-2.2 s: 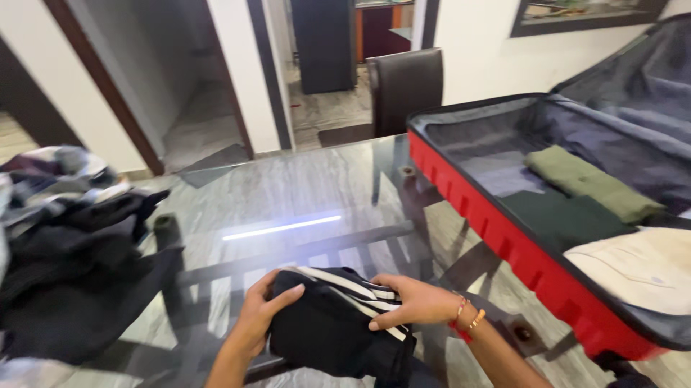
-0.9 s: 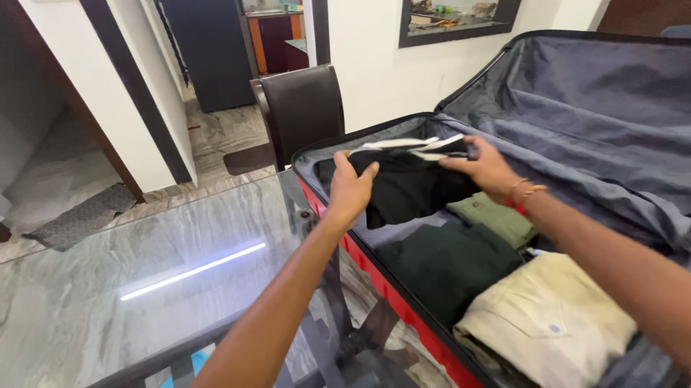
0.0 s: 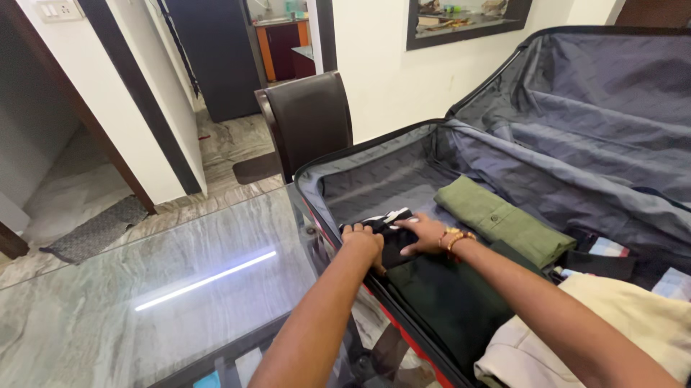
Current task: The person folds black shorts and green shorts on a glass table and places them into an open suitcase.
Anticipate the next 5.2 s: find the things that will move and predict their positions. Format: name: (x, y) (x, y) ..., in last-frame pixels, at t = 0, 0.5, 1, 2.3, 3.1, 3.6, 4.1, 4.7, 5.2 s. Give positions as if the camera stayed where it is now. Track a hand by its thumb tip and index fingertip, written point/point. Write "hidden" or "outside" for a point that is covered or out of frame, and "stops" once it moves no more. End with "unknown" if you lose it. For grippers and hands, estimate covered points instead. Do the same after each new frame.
black shorts with white stripes: (389, 237) (396, 241) (401, 233) (429, 240) stops
left hand: (384, 278)/(374, 242) (373, 275)/(376, 247) (390, 236)/(391, 224) outside outside outside outside outside outside
right hand: (405, 254)/(396, 220) (420, 261)/(406, 221) (405, 251)/(412, 230) outside/(210, 354) outside/(225, 360) outside/(228, 363) outside/(234, 359) outside/(229, 367) outside/(235, 359)

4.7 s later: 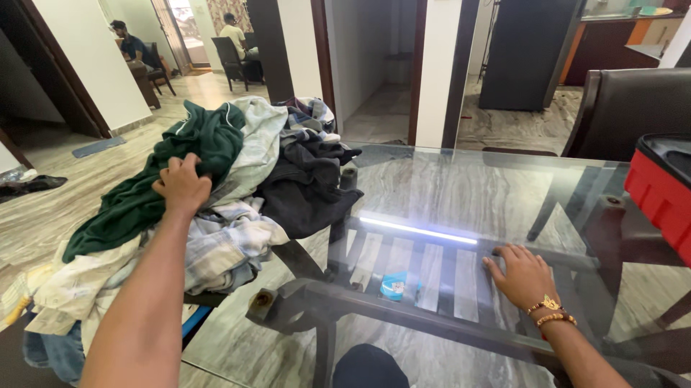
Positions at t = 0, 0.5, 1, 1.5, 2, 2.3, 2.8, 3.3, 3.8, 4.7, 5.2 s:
green shorts with white piping: (167, 172) (245, 177) (458, 257) (449, 265) (510, 244) (509, 266) (483, 273) (504, 293) (473, 299) (494, 310) (472, 328)
left hand: (204, 179)/(197, 163) (302, 154)/(291, 145) (494, 322)/(497, 295) (448, 287)/(432, 238) (434, 248)/(429, 245) (402, 237)/(397, 238) (446, 284)/(433, 239) (444, 272)/(442, 270) (420, 263)/(428, 238) (434, 287)/(416, 305) (453, 292)/(442, 270)
right hand: (487, 262)/(498, 251) (490, 262)/(502, 250) (513, 256)/(510, 246) (497, 250)/(514, 230) (581, 238)/(578, 236) (664, 235)/(662, 266) (506, 269)/(530, 247) (598, 245)/(587, 277) (509, 270)/(516, 261) (587, 243)/(555, 247) (485, 254)/(473, 236)

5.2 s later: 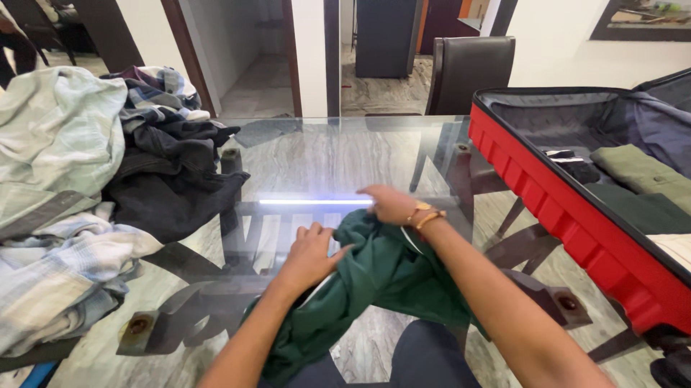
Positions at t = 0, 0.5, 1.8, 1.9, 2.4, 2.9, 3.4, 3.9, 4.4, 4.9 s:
green shorts with white piping: (367, 278) (375, 272) (361, 231) (357, 230) (361, 246) (349, 91) (350, 206) (360, 239) (362, 243) (363, 259)
left hand: (347, 250)/(334, 233) (358, 240)/(353, 233) (257, 153)/(246, 129) (252, 154)/(243, 120) (257, 190)/(249, 188) outside (275, 270)/(273, 251) (276, 318)/(276, 302) (290, 225)/(265, 204) (333, 227)/(306, 192)
right hand: (370, 209)/(357, 194) (386, 200)/(384, 190) (464, 141)/(465, 137) (463, 140)/(475, 138) (471, 174)/(464, 163) outside (447, 249)/(445, 233) (470, 291)/(475, 283) (411, 236)/(421, 207) (450, 191)/(471, 193)

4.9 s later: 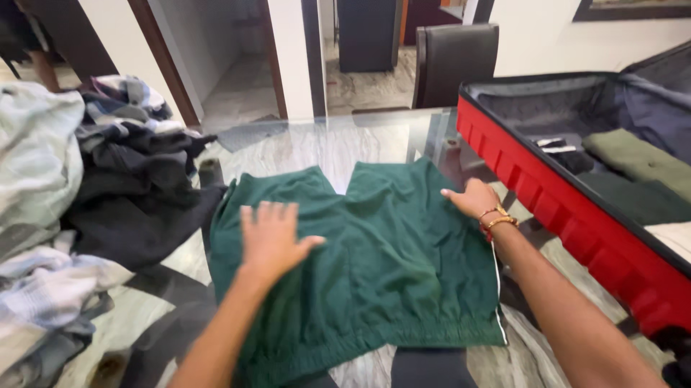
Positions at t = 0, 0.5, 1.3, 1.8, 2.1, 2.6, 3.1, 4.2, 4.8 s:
green shorts with white piping: (356, 269) (355, 257) (356, 257) (350, 263) (349, 252) (352, 257) (351, 255) (331, 250) (343, 258)
left hand: (321, 240)/(289, 203) (401, 229)/(380, 205) (406, 230)/(383, 203) (320, 215)/(300, 201) (299, 238)/(276, 211) (286, 242)/(262, 224) (258, 241)/(230, 222) (446, 164)/(455, 161) (426, 145)/(427, 145)
right hand: (444, 189)/(465, 189) (441, 175)/(440, 182) (415, 187)/(426, 167) (396, 226)/(408, 197) (402, 215)/(403, 187) (417, 233)/(439, 206) (479, 233)/(510, 241) (469, 275)/(501, 276) (484, 274)/(504, 275)

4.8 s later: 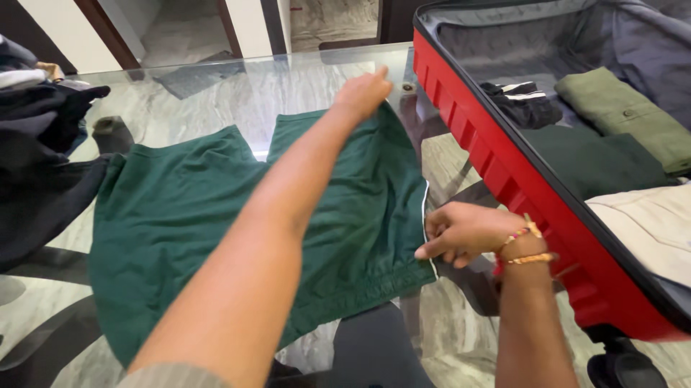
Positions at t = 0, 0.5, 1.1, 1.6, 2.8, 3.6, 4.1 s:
green shorts with white piping: (270, 232) (262, 245) (207, 220) (200, 242) (231, 239) (245, 239) (268, 233)
left hand: (378, 92)/(379, 92) (299, 76)/(306, 73) (116, 33)/(123, 39) (112, 143)/(110, 130) unknown
right hand: (417, 255)/(440, 254) (380, 251)/(396, 205) (193, 366)/(131, 341) outside (273, 309)/(284, 243) (267, 287)/(294, 230) (290, 230)/(306, 185)

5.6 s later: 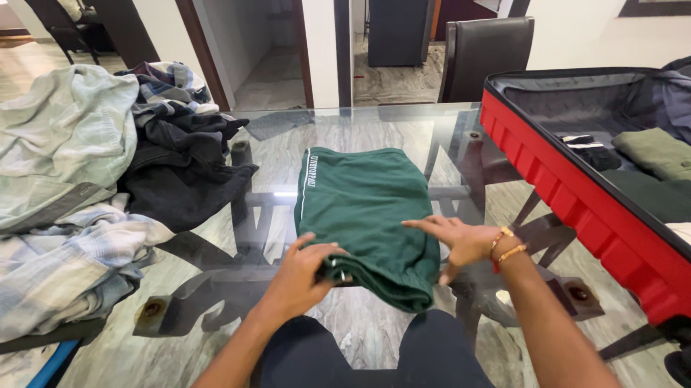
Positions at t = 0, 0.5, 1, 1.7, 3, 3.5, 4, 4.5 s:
left hand: (345, 278)/(344, 258) (327, 239)/(323, 241) (320, 230)/(310, 253) (317, 197)/(323, 215) (304, 211)/(296, 191) (363, 231)/(344, 196) (364, 243)/(336, 197) (384, 249)/(341, 224)
right hand: (444, 288)/(401, 222) (396, 272)/(370, 240) (393, 238)/(386, 222) (419, 192)/(410, 194) (421, 183)/(426, 174) (357, 223)/(364, 190) (389, 206)/(413, 174) (394, 209)/(406, 177)

